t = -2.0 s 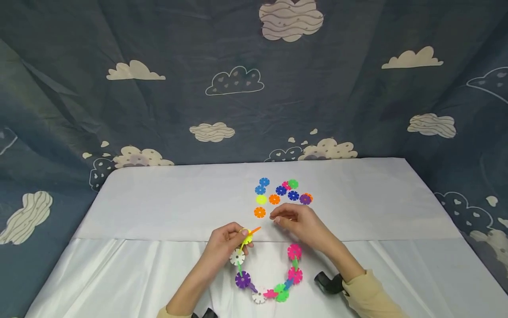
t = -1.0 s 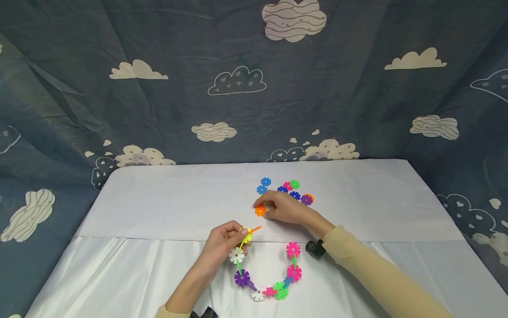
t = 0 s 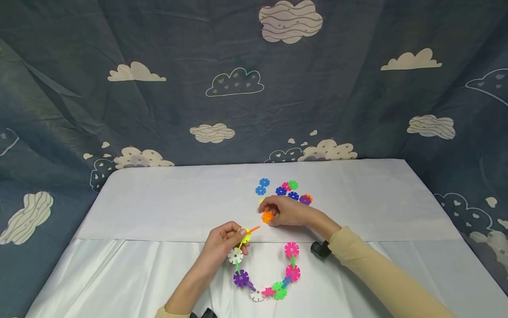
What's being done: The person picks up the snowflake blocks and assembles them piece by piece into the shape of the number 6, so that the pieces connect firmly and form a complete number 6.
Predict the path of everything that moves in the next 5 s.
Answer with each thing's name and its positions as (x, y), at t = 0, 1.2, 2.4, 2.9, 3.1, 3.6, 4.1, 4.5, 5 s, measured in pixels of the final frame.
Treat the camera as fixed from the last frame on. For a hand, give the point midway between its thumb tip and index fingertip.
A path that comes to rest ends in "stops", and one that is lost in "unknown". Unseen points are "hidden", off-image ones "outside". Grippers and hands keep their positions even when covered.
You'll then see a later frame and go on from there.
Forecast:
multicolored snowflake block chain: (265, 266) (267, 265) (268, 273) (266, 275) stops
orange snowflake block: (268, 216) (271, 227) (267, 234) (260, 237) (257, 240) (256, 242) (255, 239) stops
yellow snowflake block: (261, 201) (261, 201) (261, 201) (261, 201) (261, 201) (261, 201) (271, 209) (275, 221) (269, 240)
left hand: (255, 232) (258, 233) (261, 241) (265, 237) (263, 239) (262, 243) (262, 239) stops
right hand: (272, 217) (277, 224) (272, 232) (268, 236) (275, 227) (273, 204) (275, 210) (281, 220) (277, 241)

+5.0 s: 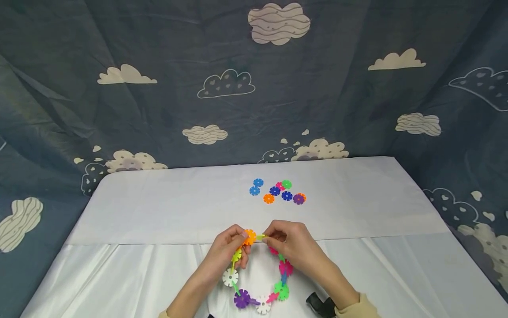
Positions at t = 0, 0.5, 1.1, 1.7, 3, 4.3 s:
multicolored snowflake block chain: (257, 274) (256, 276) (254, 274) (255, 264) (258, 261) (261, 265)
orange snowflake block: (249, 237) (249, 242) (242, 243) (239, 233) (244, 235) (247, 239)
yellow snowflake block: (260, 237) (257, 242) (252, 245) (251, 233) (254, 235) (257, 240)
right hand: (270, 240) (264, 245) (274, 233) (275, 232) (269, 229) (265, 235)

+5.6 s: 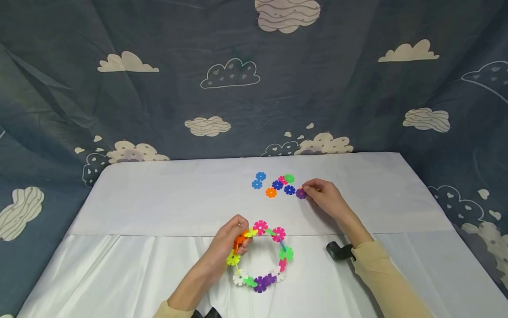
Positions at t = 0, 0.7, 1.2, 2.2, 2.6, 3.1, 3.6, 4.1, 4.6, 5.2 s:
multicolored snowflake block chain: (260, 257) (259, 256) (265, 251) (263, 247) (262, 246) (263, 248) (265, 250) (266, 252) (266, 250) (260, 252)
orange snowflake block: (240, 240) (238, 239) (249, 230) (249, 225) (246, 223) (249, 226) (256, 232) (259, 236) (254, 235) (248, 230)
yellow snowflake block: (251, 233) (248, 233) (258, 228) (259, 224) (257, 224) (260, 226) (267, 234) hidden hidden (260, 230)
purple snowflake block: (301, 193) (301, 195) (304, 197) (311, 190) (304, 194) (295, 204) (275, 225) (271, 232) (269, 230) (257, 222)
orange snowflake block: (305, 192) (307, 191) (309, 194) (311, 203) (302, 206) stops
left hand: (254, 228) (251, 228) (256, 227) (259, 223) (257, 222) (260, 226) (266, 233) (269, 240) (269, 236) (258, 226)
right hand: (311, 187) (307, 192) (311, 195) (315, 192) (312, 195) (303, 204) (281, 219) (276, 228) (275, 224) (312, 200)

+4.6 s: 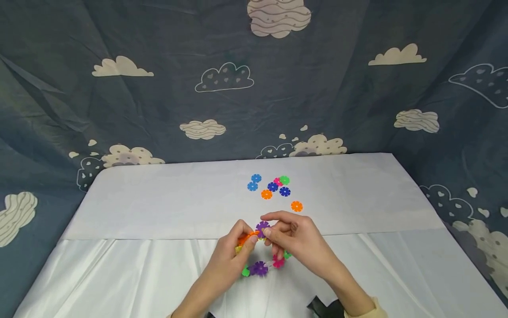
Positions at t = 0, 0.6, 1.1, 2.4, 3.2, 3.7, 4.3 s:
multicolored snowflake block chain: (261, 251) (255, 252) (255, 252) (259, 262) stops
orange snowflake block: (249, 236) (243, 231) (239, 230) (245, 233) (246, 236) (245, 235) (242, 233)
yellow snowflake block: hidden (255, 231) (256, 231) (259, 237) (261, 241) (260, 240) (256, 238)
purple snowflake block: (263, 230) (252, 222) (252, 223) (257, 226) (258, 232) (257, 230) (252, 228)
orange snowflake block: (297, 207) (297, 207) (296, 208) (278, 220) (265, 227) (265, 224) (259, 222)
left hand: (264, 236) (253, 227) (261, 222) (265, 228) (267, 234) (266, 230) (261, 228)
right hand: (270, 224) (307, 201) (303, 207) (282, 216) (270, 223) (271, 218) (268, 219)

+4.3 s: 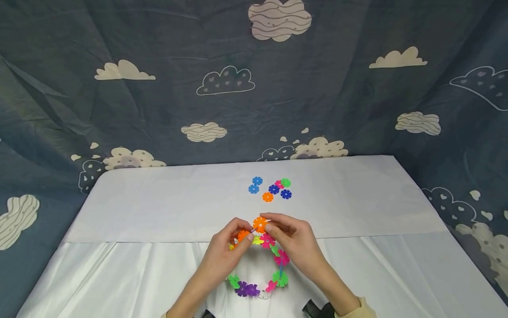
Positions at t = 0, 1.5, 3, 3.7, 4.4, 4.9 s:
orange snowflake block: (243, 236) (233, 245) (236, 246) (234, 248) (235, 249) (237, 251)
yellow snowflake block: (257, 240) (241, 240) (245, 240) (244, 241) (245, 242) (247, 245)
purple snowflake block: (253, 231) hidden hidden (240, 236) hidden hidden
orange snowflake block: (260, 224) (243, 224) (245, 224) (244, 225) (246, 226) (248, 227)
orange snowflake block: (268, 197) (268, 197) (277, 200) (298, 201) (266, 221) (262, 222)
left hand: (262, 231) (247, 226) (251, 225) (249, 225) (252, 225) (254, 226)
right hand: (269, 222) (277, 218) (284, 202) (300, 201) (275, 219) (270, 220)

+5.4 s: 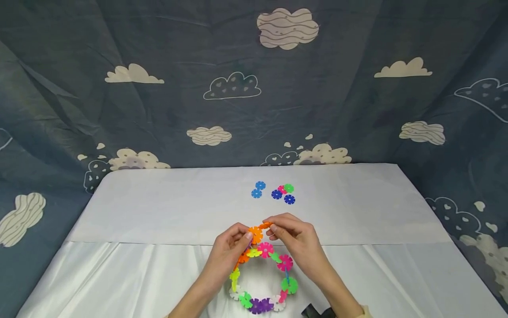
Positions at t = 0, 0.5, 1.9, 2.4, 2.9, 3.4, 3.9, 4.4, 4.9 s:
multicolored snowflake block chain: (263, 277) (264, 281) (259, 275) (255, 271) (253, 267) (255, 267) (255, 268) (258, 271) (260, 275)
orange snowflake block: (243, 258) (245, 260) (240, 255) (236, 250) (235, 248) (235, 249) (236, 250) (239, 255) (243, 261)
yellow snowflake block: (254, 253) (255, 256) (249, 249) (245, 245) (244, 243) (245, 243) (245, 245) (250, 250) (254, 256)
purple snowflake block: (252, 246) (255, 249) (245, 243) (240, 238) (238, 238) (240, 237) (240, 239) (245, 246) hidden
orange snowflake block: (255, 235) (258, 238) (247, 231) (242, 228) (240, 225) (241, 226) (243, 228) (250, 234) (255, 240)
orange snowflake block: (266, 226) (265, 228) (250, 220) (244, 216) (242, 214) (243, 214) (247, 216) (254, 222) (261, 229)
green snowflake block: (289, 188) (289, 188) (289, 188) (289, 188) (290, 187) (296, 187) (302, 201) (297, 216) (280, 221)
left hand: (261, 233) (265, 236) (256, 230) (251, 227) (249, 225) (251, 225) (253, 226) (259, 231) (265, 236)
right hand: (274, 224) (271, 223) (290, 208) (299, 185) (297, 187) (303, 187) (306, 200) (301, 211) (285, 215)

